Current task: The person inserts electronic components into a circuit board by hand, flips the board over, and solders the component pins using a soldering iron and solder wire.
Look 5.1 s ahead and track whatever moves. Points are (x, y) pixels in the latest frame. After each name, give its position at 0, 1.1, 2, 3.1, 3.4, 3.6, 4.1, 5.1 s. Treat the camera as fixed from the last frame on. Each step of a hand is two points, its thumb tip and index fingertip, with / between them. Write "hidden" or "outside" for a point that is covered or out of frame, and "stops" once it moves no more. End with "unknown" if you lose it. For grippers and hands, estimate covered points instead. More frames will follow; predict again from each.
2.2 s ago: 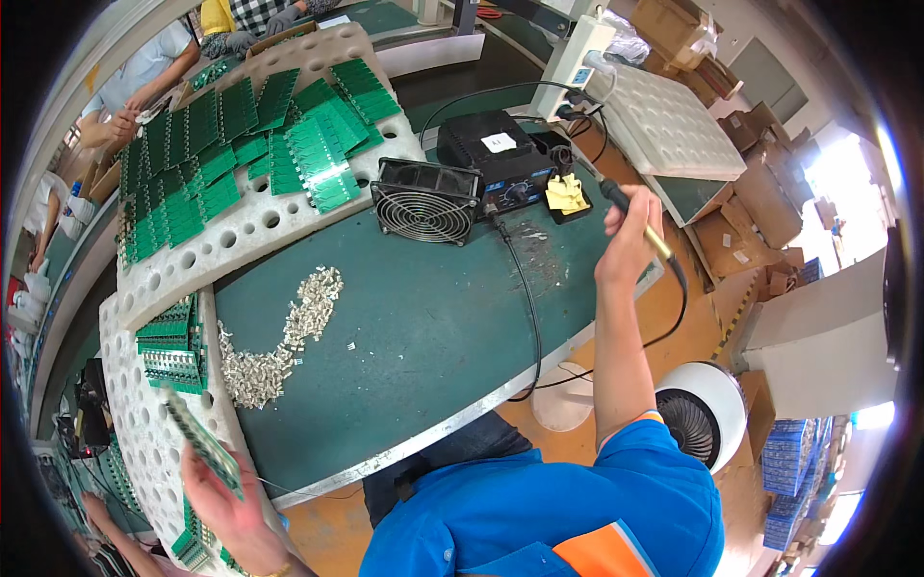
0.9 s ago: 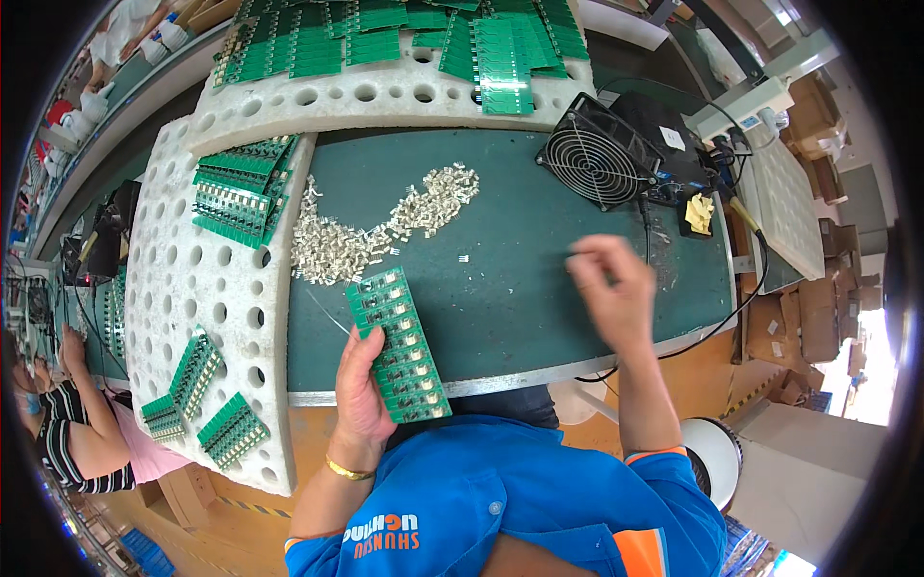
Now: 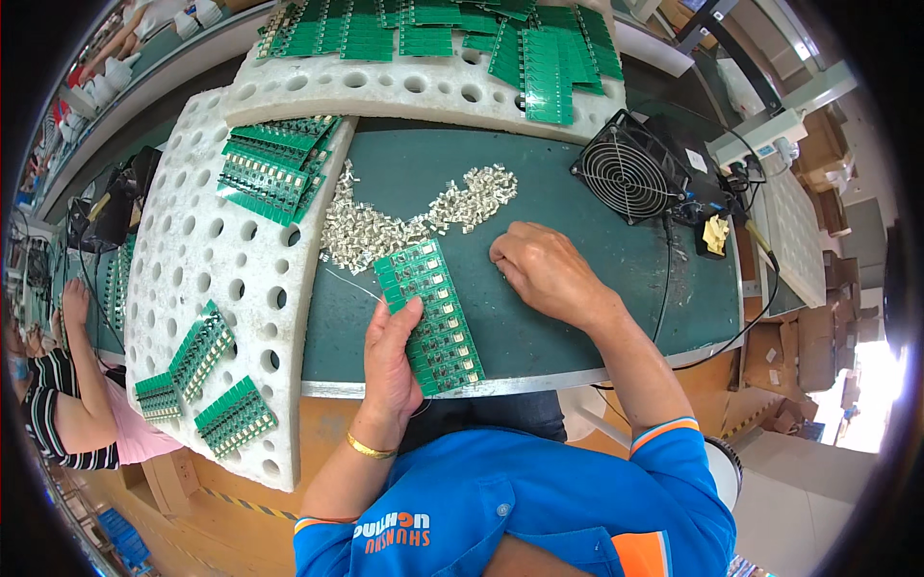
green circuit board panel: (430, 317) (438, 321) (445, 322) (451, 326) (449, 327) (449, 327) (449, 326) (452, 337)
thin solder wire: (351, 284) (358, 283) (356, 295) (359, 300) (355, 307) (355, 309) (355, 308) (351, 318)
small metal pin component: hidden (498, 264) (467, 258) (473, 264) (465, 265) (464, 266) (461, 268) (458, 276)
left hand: (413, 301)/(419, 280) (426, 305)/(431, 285) (437, 315)/(438, 288) (424, 316)/(441, 297) (423, 320)/(437, 299) (422, 320)/(436, 299) (422, 322)/(436, 300) (421, 324)/(438, 306)
right hand: (508, 259)/(509, 261) (507, 265)/(508, 261) (479, 258)/(475, 250) (476, 264)/(476, 252) (470, 265)/(468, 265) (468, 268)/(468, 281) (467, 271)/(470, 281) (459, 280)/(469, 290)

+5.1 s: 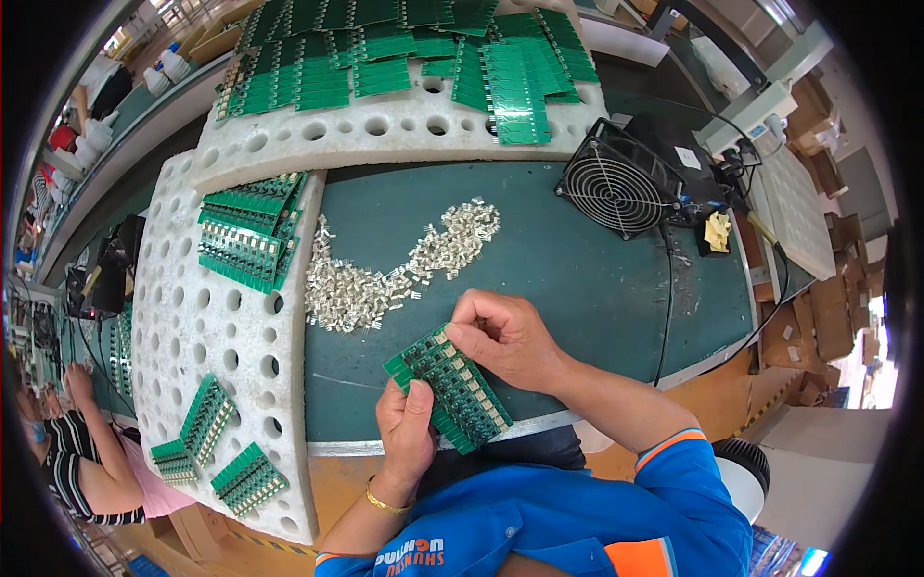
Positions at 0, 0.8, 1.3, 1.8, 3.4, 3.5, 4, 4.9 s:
thin solder wire: (345, 381) (334, 365) (337, 363) (332, 372) (342, 364) stops
small metal pin component: (445, 329) (433, 319) (432, 315) (425, 318) (446, 317) (447, 316) (445, 318) (441, 321)
small metal pin component: hidden hidden hidden (496, 299) (453, 334) stops
left hand: (415, 380)/(432, 357) (394, 371)/(409, 350) (394, 367)/(409, 345) (389, 371)/(404, 349) (403, 366)/(417, 346) (403, 366)/(417, 346) (408, 369)/(422, 349) (400, 372)/(414, 347)
right hand: (446, 333)/(459, 341) (535, 295)/(536, 286) (487, 255)/(468, 237) (508, 298)/(508, 293) (457, 332)/(458, 332) (454, 332)/(458, 332) (450, 329)/(458, 331) (457, 327)/(473, 333)

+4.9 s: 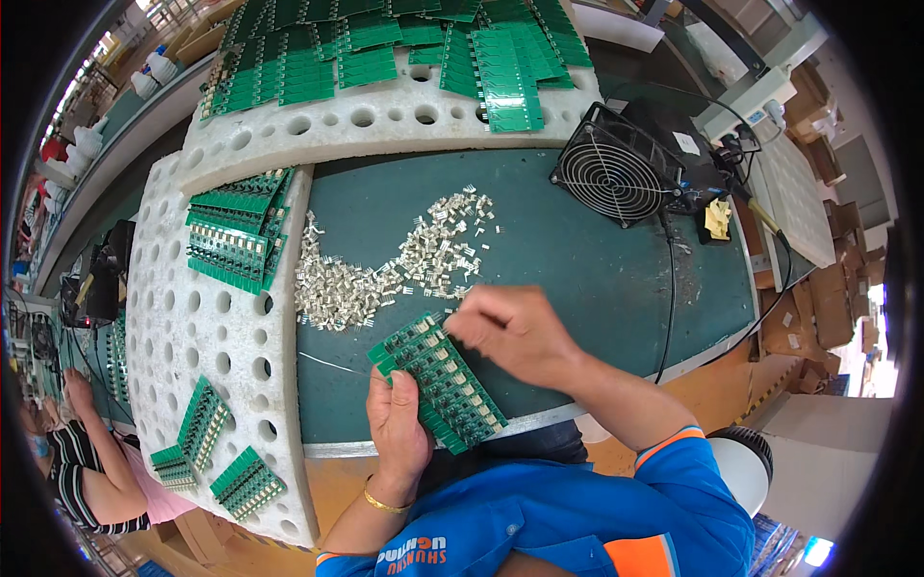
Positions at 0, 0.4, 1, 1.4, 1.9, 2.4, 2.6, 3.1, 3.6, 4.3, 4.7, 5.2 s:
small metal pin component: hidden (476, 313) (468, 310) (446, 336) (443, 339) (445, 338) (443, 337) (442, 339) (442, 336) hidden hidden hidden
small metal pin component: hidden hidden hidden hidden hidden hidden hidden hidden (473, 309) (448, 337) stops
right hand: (451, 323)/(468, 328) (490, 309)/(497, 302) (480, 313)/(481, 305) (449, 335)/(452, 335) (445, 338)/(451, 340) (448, 341)/(456, 343) (446, 341)/(457, 345) (466, 321)/(482, 318) (480, 318)/(491, 308) (448, 341)/(454, 343) stops

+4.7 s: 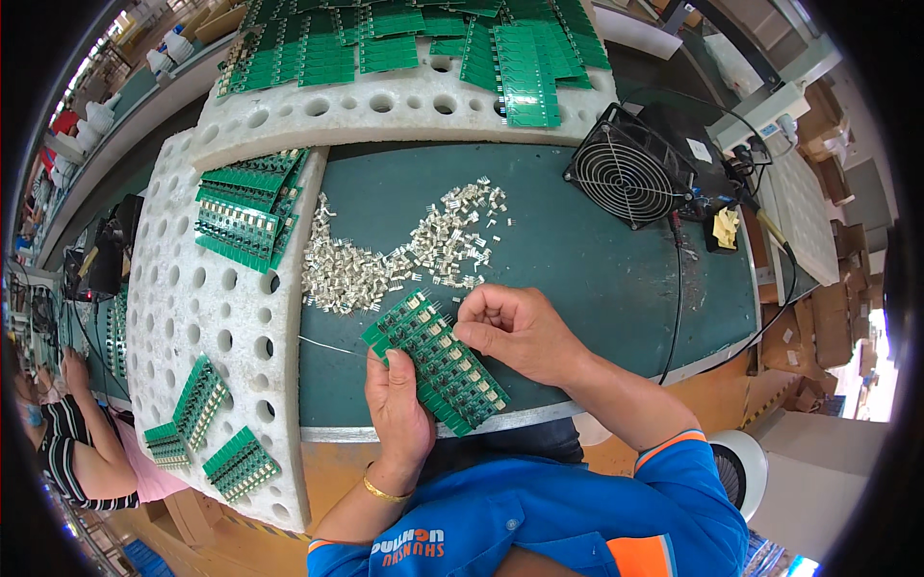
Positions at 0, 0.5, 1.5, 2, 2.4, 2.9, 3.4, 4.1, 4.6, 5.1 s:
green circuit board panel: (436, 362) (436, 361) (432, 362) (435, 360) (440, 353) (427, 348) stops
small metal pin component: (453, 327) (452, 330) (450, 333) (452, 329) (457, 323) (440, 316) (442, 311) hidden hidden hidden
small metal pin component: hidden hidden hidden hidden hidden hidden (484, 290) (472, 320) stops
left hand: (389, 349)/(404, 322) (392, 349)/(404, 323) (389, 355)/(399, 329) (392, 352)/(400, 323) (448, 363)/(411, 319) (421, 356)/(389, 315) (411, 345)/(401, 319) (417, 347)/(403, 317) (420, 353)/(404, 321) (422, 359)/(405, 324)
right hand: (455, 330)/(461, 335) (455, 330)/(465, 330) (451, 336)/(464, 340) (454, 332)/(465, 337) (458, 325)/(472, 332) (504, 276)/(509, 270) (493, 294)/(503, 285) (476, 325)/(483, 311) stops

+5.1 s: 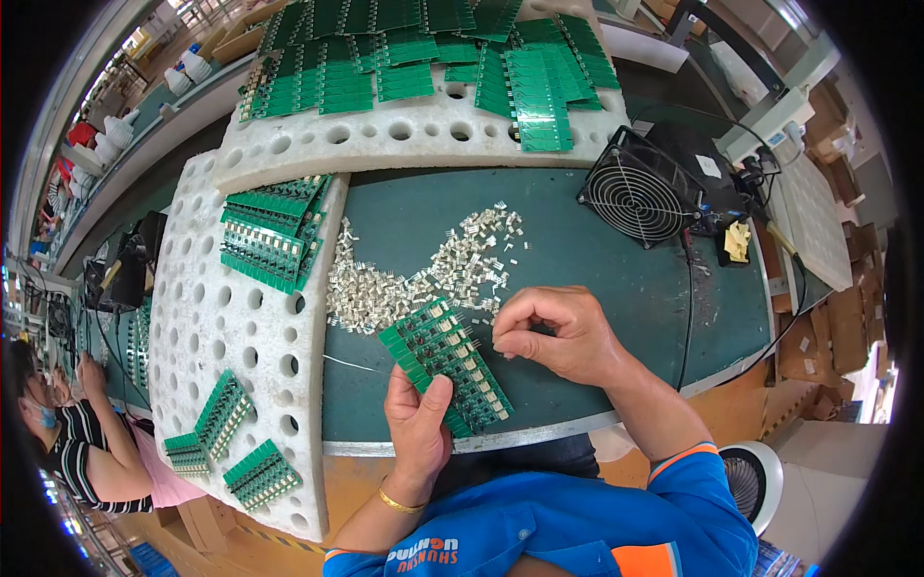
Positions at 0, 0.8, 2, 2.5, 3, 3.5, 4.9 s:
small metal pin component: (494, 342) (481, 356) (478, 347) (477, 350) (476, 354) (469, 351) (466, 338)
left hand: (442, 377)/(426, 344) (436, 373)/(425, 336) (443, 376)/(424, 339) (438, 375)/(426, 338) (436, 377)/(425, 340) (426, 374)/(415, 338) (410, 362)/(416, 333)
right hand: (497, 346)/(504, 335) (491, 355)/(484, 352) (480, 351)/(481, 349) (480, 353)/(485, 364) (477, 358)/(488, 365) (493, 328)/(502, 331) (494, 325)/(495, 319)

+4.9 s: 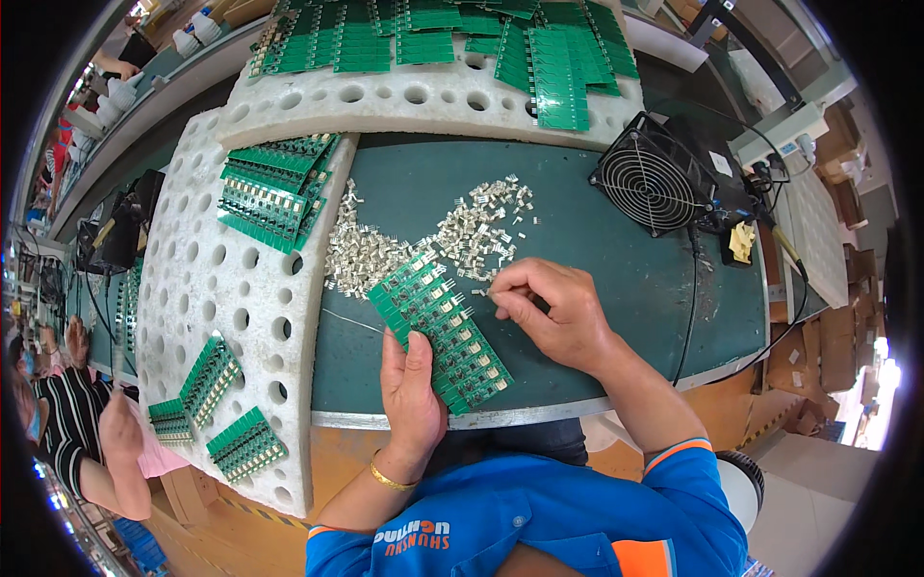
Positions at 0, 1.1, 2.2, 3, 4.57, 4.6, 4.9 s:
small metal pin component: (489, 291) (477, 328) (480, 327) (475, 331) (470, 321) stops
left hand: (409, 331)/(416, 302) (416, 333)/(421, 304) (429, 342)/(421, 305) (418, 345)/(410, 305) (447, 347)/(415, 304) stops
right hand: (498, 298)/(500, 292) (483, 331)/(481, 295) (481, 332)/(484, 302) (475, 336)/(494, 336) (517, 285)/(520, 282) (517, 285)/(521, 282) (508, 301)/(514, 295)

